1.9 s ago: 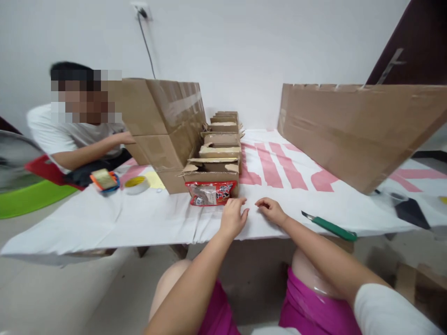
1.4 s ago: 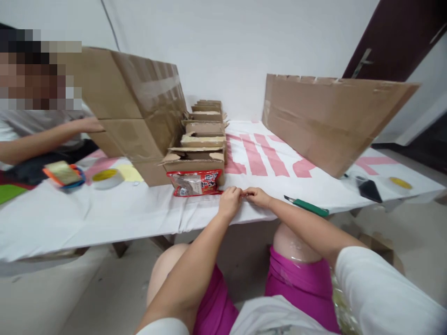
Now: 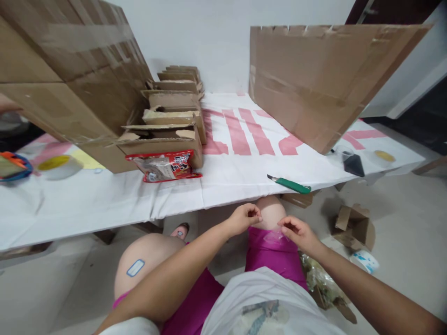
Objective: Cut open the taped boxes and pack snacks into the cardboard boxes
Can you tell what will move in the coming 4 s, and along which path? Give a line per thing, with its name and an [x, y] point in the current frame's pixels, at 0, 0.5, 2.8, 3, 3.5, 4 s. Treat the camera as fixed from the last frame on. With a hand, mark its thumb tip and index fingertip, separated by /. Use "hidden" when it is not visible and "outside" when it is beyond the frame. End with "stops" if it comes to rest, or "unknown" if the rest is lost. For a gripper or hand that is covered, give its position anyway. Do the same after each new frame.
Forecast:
strip of clear tape: [271, 226] [268, 210] [247, 216] [243, 210] [236, 218] [242, 216]
left hand: [262, 221]/[260, 221] [270, 211]/[267, 212] [255, 218]/[255, 208] [249, 216]/[250, 204] [248, 216]/[248, 204] [254, 213]/[248, 210]
right hand: [281, 227]/[279, 224] [270, 211]/[271, 211] unknown

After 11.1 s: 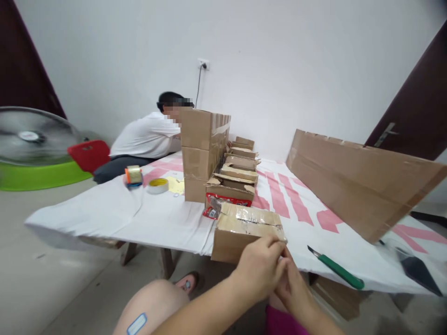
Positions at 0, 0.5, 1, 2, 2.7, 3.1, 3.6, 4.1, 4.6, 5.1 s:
green utility knife: [338, 269] [338, 269] [331, 265] [281, 205] [281, 214] [282, 213] [301, 221] [318, 227] [327, 251] [329, 253]
small taped cardboard box: [248, 233] [252, 237] [268, 233] [269, 234] [268, 234] [268, 233] [269, 233] [270, 232] stops
left hand: [287, 258]/[288, 247] [231, 217]/[222, 223] [250, 223]/[248, 215] [250, 215]/[252, 213] [249, 215]/[251, 216] [248, 215]/[251, 214] [249, 216]/[251, 215] [251, 214]/[253, 216] [254, 212]/[259, 211] [258, 216]/[258, 214]
right hand: [272, 278]/[281, 247] [277, 270]/[283, 245] [323, 263]/[321, 250] [280, 205]/[276, 205] [281, 214]/[281, 214] [285, 213]/[286, 213] [279, 217]/[280, 217] [316, 225]/[315, 227] [309, 246]/[309, 240] [313, 246]/[312, 240]

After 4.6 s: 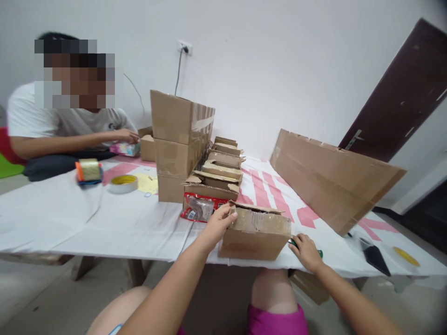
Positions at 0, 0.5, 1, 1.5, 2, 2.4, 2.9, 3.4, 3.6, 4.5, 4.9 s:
left hand: [238, 214]/[242, 212] [242, 218]/[242, 215] [246, 219]/[250, 216] [247, 220]/[248, 215] [246, 221]/[247, 215] [247, 222]/[247, 217] [246, 218]/[248, 217] [241, 215]/[245, 206] stops
right hand: [290, 244]/[290, 238] [293, 244]/[292, 238] [293, 244]/[292, 240] [281, 211]/[277, 200] [256, 223]/[253, 218] [257, 220]/[251, 219] [251, 216]/[251, 219] [252, 237]/[246, 230] [253, 232]/[248, 234] [256, 223]/[251, 225] [261, 217]/[256, 218]

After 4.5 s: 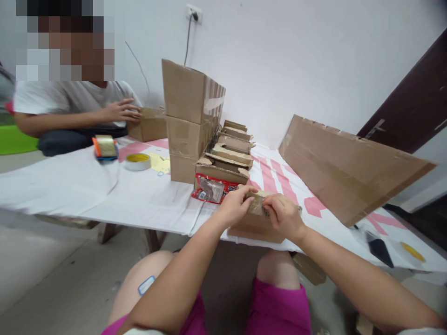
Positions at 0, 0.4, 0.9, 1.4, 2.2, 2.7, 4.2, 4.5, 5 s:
small taped cardboard box: [260, 219] [261, 219] [261, 218] [261, 218] [263, 219] [264, 220] [265, 215] [270, 218] [269, 217]
left hand: [252, 199]/[258, 193] [252, 199]/[257, 191] [252, 199]/[258, 190] [263, 205]/[266, 203] [259, 203]/[262, 204] [256, 199]/[259, 200] [291, 237]/[285, 218] [263, 205]/[265, 199] [268, 206]/[271, 205]
right hand: [268, 206]/[262, 208] [273, 201]/[268, 201] [274, 195]/[274, 197] [273, 204]/[269, 204] [270, 208]/[269, 200] [270, 210]/[269, 202] [285, 225]/[284, 219] [300, 240]/[299, 236] [294, 332]/[284, 324]

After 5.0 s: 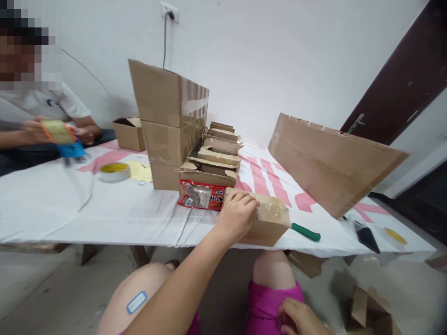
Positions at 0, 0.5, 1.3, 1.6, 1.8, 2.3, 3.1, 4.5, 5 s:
left hand: [256, 208]/[259, 207] [261, 209]/[265, 204] [260, 206]/[267, 208] [254, 206]/[264, 204] [255, 206]/[265, 204] [264, 208]/[267, 207] [252, 203]/[263, 199] [259, 207]/[266, 206] [251, 218]/[246, 223]
right hand: [292, 332]/[281, 325] [288, 326]/[280, 321] [285, 323]/[278, 321] [284, 323]/[278, 320] [285, 323]/[278, 320] [284, 321]/[278, 319] [283, 320]/[278, 319] [282, 318]/[278, 319] [291, 304]/[287, 302]

